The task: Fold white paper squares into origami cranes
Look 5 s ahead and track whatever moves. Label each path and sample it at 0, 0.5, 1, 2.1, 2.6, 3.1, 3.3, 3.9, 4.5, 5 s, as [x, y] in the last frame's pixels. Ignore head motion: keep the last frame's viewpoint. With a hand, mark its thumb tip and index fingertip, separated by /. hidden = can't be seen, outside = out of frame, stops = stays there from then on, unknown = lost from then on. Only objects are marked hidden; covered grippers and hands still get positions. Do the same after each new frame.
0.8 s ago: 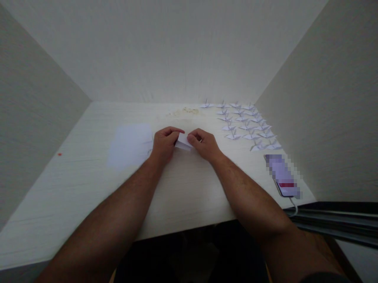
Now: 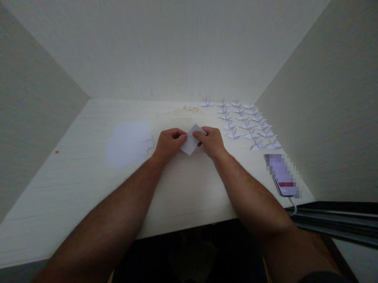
folded white paper square: [192, 140] [188, 144] [185, 146] [185, 146] [185, 147] [187, 147] [187, 148] [186, 143] stops
right hand: [193, 132]/[194, 137] [191, 136]/[187, 136] [194, 140]/[189, 138] [193, 141]/[190, 140] [193, 141]/[189, 141] [189, 138]/[193, 141] [190, 138]/[194, 142] [190, 134]/[195, 138] stops

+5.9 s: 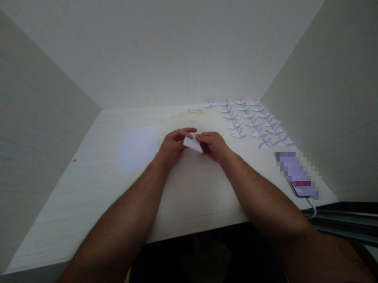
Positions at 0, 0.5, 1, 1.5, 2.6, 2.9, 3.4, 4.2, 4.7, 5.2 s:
right hand: [193, 136]/[197, 143] [197, 137]/[200, 142] [197, 139]/[199, 144] [199, 142]/[193, 140] [195, 142]/[195, 135] [196, 142]/[195, 136] [196, 136]/[201, 139] [195, 139]/[197, 143] [195, 139]/[197, 143] [194, 136]/[198, 144]

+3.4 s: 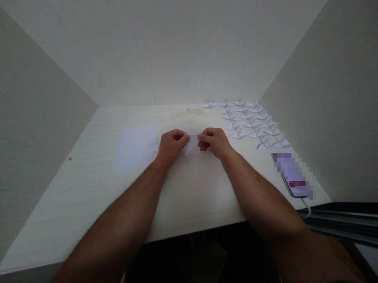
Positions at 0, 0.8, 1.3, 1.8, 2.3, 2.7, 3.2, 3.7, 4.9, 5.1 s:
folded white paper square: [191, 144] [194, 148] [193, 147] [191, 145] [192, 143] [192, 138] [193, 136] [196, 136] stops
left hand: [190, 137]/[186, 140] [194, 140]/[191, 142] [194, 139]/[190, 142] [189, 138]/[187, 141] [188, 135]/[186, 138] [188, 134]/[189, 129] [197, 142]/[195, 132] [197, 141]/[193, 131] [193, 137]/[190, 134] [194, 138]/[191, 135]
right hand: [196, 136]/[200, 139] [194, 139]/[196, 143] [194, 139]/[196, 143] [194, 136]/[197, 144] [199, 129]/[200, 139] [193, 137]/[195, 138] [194, 136]/[195, 136] [198, 136]/[197, 135] [193, 137]/[192, 135] [192, 136]/[190, 132]

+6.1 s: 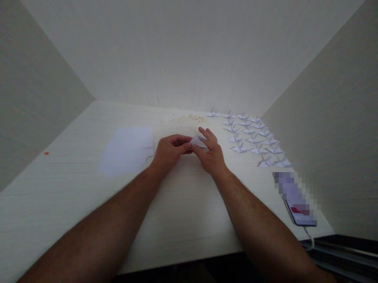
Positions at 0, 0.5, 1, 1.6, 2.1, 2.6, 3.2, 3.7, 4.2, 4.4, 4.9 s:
folded white paper square: [198, 142] [194, 141] [191, 143] [191, 142] [191, 144] [191, 147] [193, 147] [190, 151] [194, 147] [197, 149] [189, 141]
left hand: [195, 145]/[192, 140] [192, 142]/[186, 139] [194, 144]/[187, 141] [193, 144]/[187, 141] [193, 144]/[188, 142] [195, 146]/[189, 143] [196, 146]/[190, 145] [191, 143]/[187, 146] [192, 143]/[189, 149] [195, 147]/[191, 152] [191, 142]/[184, 145]
right hand: [193, 146]/[191, 140] [198, 140]/[200, 141] [196, 142]/[201, 141] [196, 142]/[199, 139] [196, 141]/[199, 142] [196, 143]/[196, 146] [194, 145]/[197, 150] [192, 147]/[196, 152] [196, 143]/[200, 149] [197, 143]/[203, 148] [190, 152]/[194, 148]

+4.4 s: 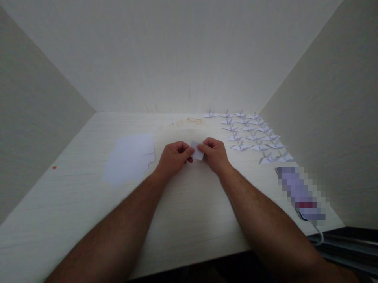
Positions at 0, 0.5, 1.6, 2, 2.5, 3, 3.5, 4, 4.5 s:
folded white paper square: [197, 151] [188, 143] [190, 148] [192, 147] [190, 150] [190, 148] [190, 146] [193, 150] [193, 151]
left hand: [195, 149]/[191, 155] [190, 145]/[184, 148] [194, 150]/[190, 153] [197, 156]/[193, 153] [193, 147]/[189, 148] [192, 147]/[188, 148] [191, 145]/[185, 147] [189, 146]/[187, 150] [191, 147]/[189, 149]
right hand: [197, 145]/[203, 150] [190, 155]/[195, 150] [195, 144]/[198, 153] [198, 142]/[200, 152] [195, 145]/[197, 151] [197, 145]/[200, 144] [198, 148]/[199, 145] [196, 146]/[198, 147] [197, 145]/[198, 147]

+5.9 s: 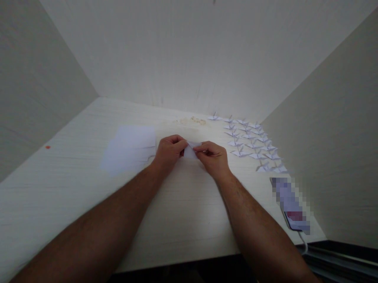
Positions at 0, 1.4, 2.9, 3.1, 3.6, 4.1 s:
left hand: [188, 143]/[185, 148] [192, 145]/[190, 148] stops
right hand: [197, 152]/[193, 150] [197, 148]/[197, 144] [193, 150]/[200, 155] [195, 151]/[201, 156] [195, 150]/[201, 155] [195, 149]/[198, 154]

